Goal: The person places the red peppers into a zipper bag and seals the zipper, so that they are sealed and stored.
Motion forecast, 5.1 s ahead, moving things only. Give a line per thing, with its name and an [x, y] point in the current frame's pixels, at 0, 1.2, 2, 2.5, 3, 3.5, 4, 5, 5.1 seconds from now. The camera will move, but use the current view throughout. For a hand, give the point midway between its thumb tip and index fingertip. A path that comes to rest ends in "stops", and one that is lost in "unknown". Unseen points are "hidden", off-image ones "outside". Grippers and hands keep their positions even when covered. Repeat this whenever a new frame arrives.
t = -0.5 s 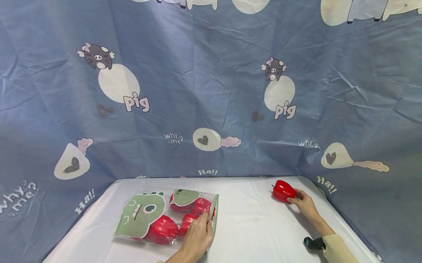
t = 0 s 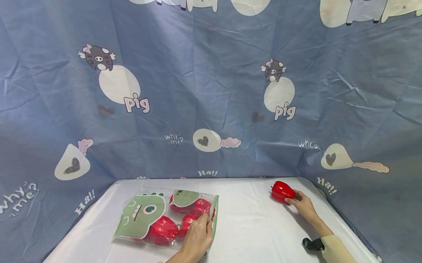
red bell pepper: [282, 192] [268, 193] [247, 202] [235, 209] [229, 212] [225, 213] [223, 214] [214, 212] [213, 212]
right hand: [284, 195] [271, 196] [249, 204] [238, 210] [232, 212] [228, 212] [225, 213] [216, 212] [215, 213]

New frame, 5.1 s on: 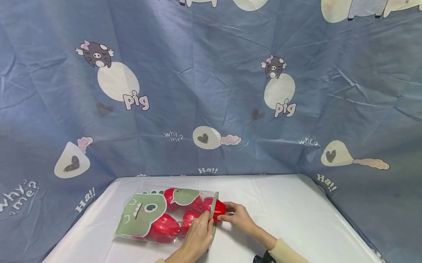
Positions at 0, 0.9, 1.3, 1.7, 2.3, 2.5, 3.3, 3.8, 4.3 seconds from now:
red bell pepper: [214, 209] [207, 206] [204, 205] stops
left hand: [208, 222] [208, 222] [208, 223] [208, 223] [208, 223] [208, 224] [209, 224] [209, 223] [209, 241]
right hand: [216, 210] [212, 209] [209, 210] [208, 210] [207, 209] [207, 210] [218, 208] [219, 211] [214, 219]

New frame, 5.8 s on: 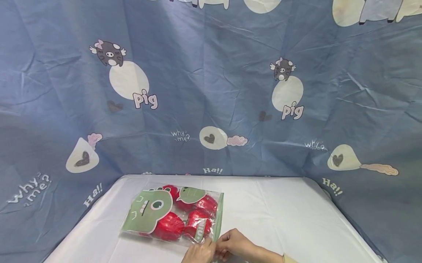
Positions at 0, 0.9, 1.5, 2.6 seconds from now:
right hand: [209, 249] [210, 245] [212, 227] [216, 206]

